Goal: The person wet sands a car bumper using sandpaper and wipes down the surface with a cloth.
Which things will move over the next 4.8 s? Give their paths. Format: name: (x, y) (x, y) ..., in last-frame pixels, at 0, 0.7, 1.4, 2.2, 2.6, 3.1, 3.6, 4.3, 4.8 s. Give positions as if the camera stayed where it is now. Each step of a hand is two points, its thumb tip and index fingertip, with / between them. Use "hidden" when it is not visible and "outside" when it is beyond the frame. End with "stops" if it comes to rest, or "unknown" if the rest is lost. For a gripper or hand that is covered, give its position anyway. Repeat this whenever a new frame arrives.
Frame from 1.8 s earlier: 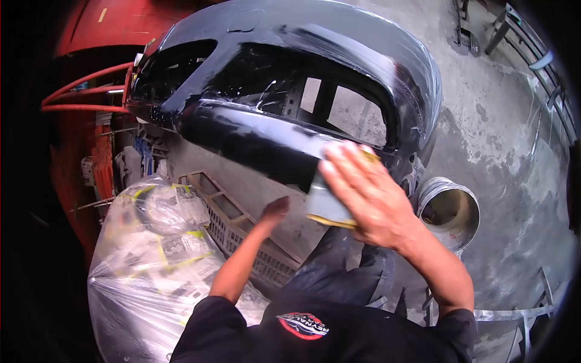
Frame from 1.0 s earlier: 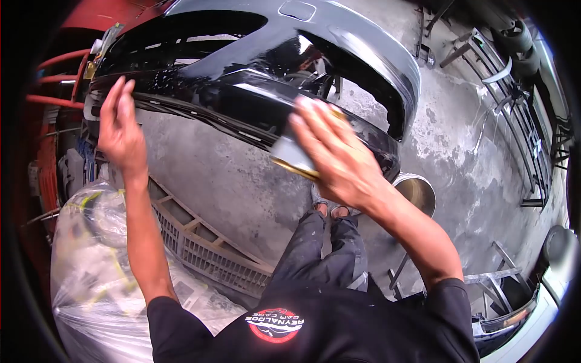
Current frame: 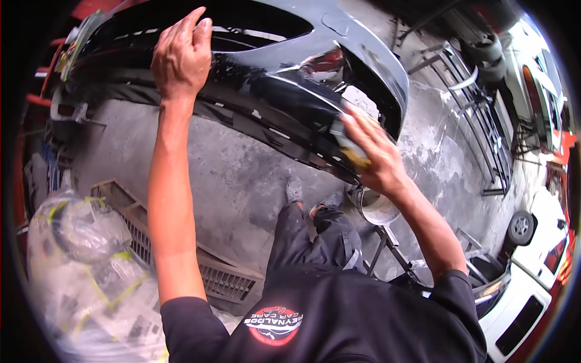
folded gray sandpaper with yellow backing: (351, 139) (300, 101) (358, 137) (382, 154) (375, 139) (345, 136) (375, 160) (389, 181) (371, 178)
left hand: (206, 20)/(204, 8) (213, 20)/(205, 9) (216, 17)/(206, 8) (210, 18)/(208, 10) (214, 18)/(210, 10) (213, 20)/(208, 11) (195, 23)/(198, 16) (181, 25)/(187, 20) (202, 19)/(200, 14)
right hand: (351, 150)/(346, 113) (319, 119)/(292, 78) (360, 151)/(355, 111) (378, 171)/(381, 136) (373, 158)/(365, 117) (352, 141)/(339, 105) (373, 179)/(377, 136) (388, 186)/(387, 167) (373, 182)/(367, 159)

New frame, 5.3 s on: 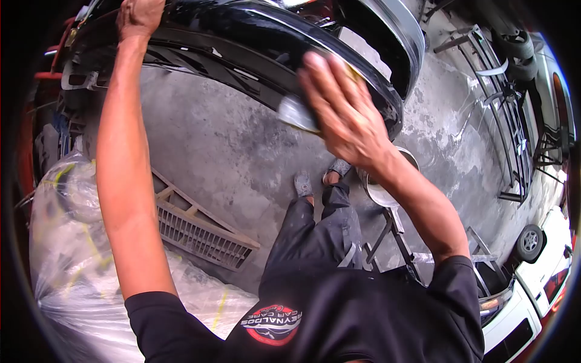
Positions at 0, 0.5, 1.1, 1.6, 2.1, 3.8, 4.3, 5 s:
folded gray sandpaper with yellow backing: (307, 105) (218, 67) (209, 65) (228, 55) (241, 53) hidden (205, 36) (456, 142)
right hand: (319, 112)/(307, 72) (242, 69)/(220, 36) (237, 59)/(205, 35) (231, 48)/(203, 31) (252, 51)/(217, 27) unknown

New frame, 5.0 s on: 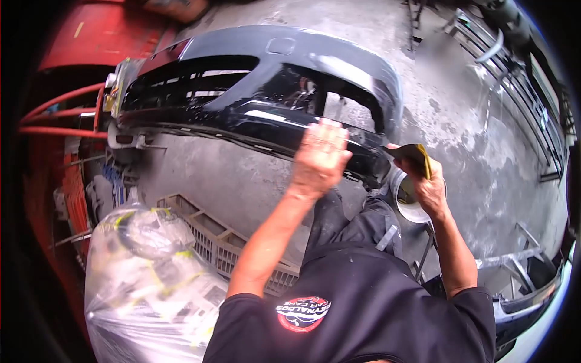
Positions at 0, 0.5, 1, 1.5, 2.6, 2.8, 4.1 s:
folded gray sandpaper with yellow backing: (412, 158) (304, 134) (236, 156) (233, 170) (203, 110) (206, 105) (222, 78)
left hand: (343, 149)/(338, 129) (233, 128)/(232, 112) (219, 169)/(216, 129) (206, 176)/(219, 147) (191, 128)/(210, 113) (217, 106)/(236, 92) (212, 107)/(225, 84)
right hand: (400, 158)/(391, 148) (300, 145)/(288, 118) (231, 162)/(217, 138) (229, 178)/(227, 169) (289, 104)/(293, 95) (292, 104)/(296, 94) (303, 108)/(308, 99)

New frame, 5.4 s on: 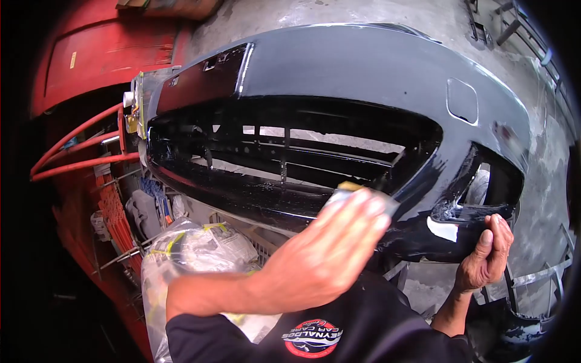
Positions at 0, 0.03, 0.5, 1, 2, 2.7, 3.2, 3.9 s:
folded gray sandpaper with yellow backing: (361, 201) (350, 209) (364, 207) (374, 212) (395, 223) (420, 217) (435, 208) (362, 233)
left hand: (358, 246)/(380, 213) (345, 250)/(366, 222) (353, 244)/(383, 212) (424, 190)/(455, 164) (366, 246)/(405, 232) (380, 243)/(416, 232) (390, 231)/(429, 224) (336, 252)/(376, 243)
right hand: (488, 230)/(493, 216) (488, 230)/(493, 216) (484, 228)/(491, 218) (487, 233)/(498, 227) (491, 237)/(499, 233) (492, 235)/(500, 230) stops

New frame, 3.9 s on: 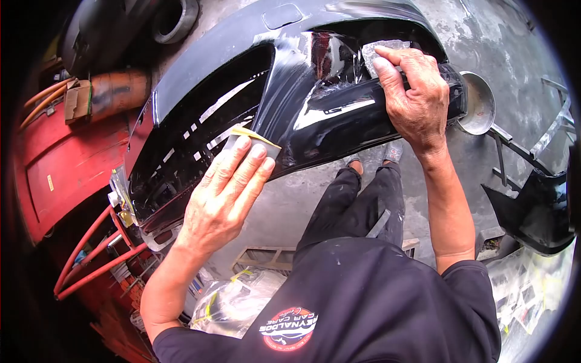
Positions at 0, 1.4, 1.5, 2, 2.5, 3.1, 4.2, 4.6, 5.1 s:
folded gray sandpaper with yellow backing: (251, 147) (276, 97) (274, 92) (290, 25) (270, 100) (285, 73) (266, 130) (263, 128) (210, 176)
left hand: (247, 180)/(268, 148) (261, 134)/(293, 100) (265, 127)/(294, 92) (279, 63)/(305, 35) (258, 130)/(286, 92) (257, 124)/(289, 85) (256, 177)/(275, 145) (256, 173)/(268, 142) (221, 198)/(228, 170)

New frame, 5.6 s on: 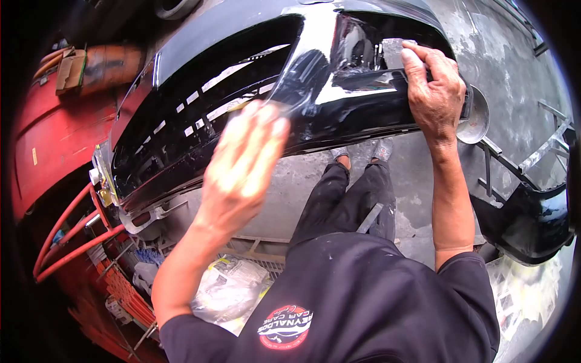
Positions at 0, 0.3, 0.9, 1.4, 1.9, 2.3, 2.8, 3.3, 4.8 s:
folded gray sandpaper with yellow backing: (259, 113) (222, 136) (248, 98) (200, 150) (264, 83) hidden hidden hidden (315, 89)
left hand: (256, 156)/(273, 126) (237, 163)/(249, 132) (258, 143)/(262, 104) (215, 178)/(220, 141) (250, 133)/(284, 92) (294, 64)/(316, 35) (290, 79)/(314, 45) (281, 89)/(309, 49) (266, 162)/(245, 122)
right hand: (407, 54)/(407, 48) (406, 52)/(406, 46) (406, 51)/(404, 45) (404, 52)/(403, 46) (404, 53)/(404, 47) (409, 54)/(411, 47) (411, 57)/(412, 48) (408, 54)/(410, 47) (320, 94)/(291, 54)

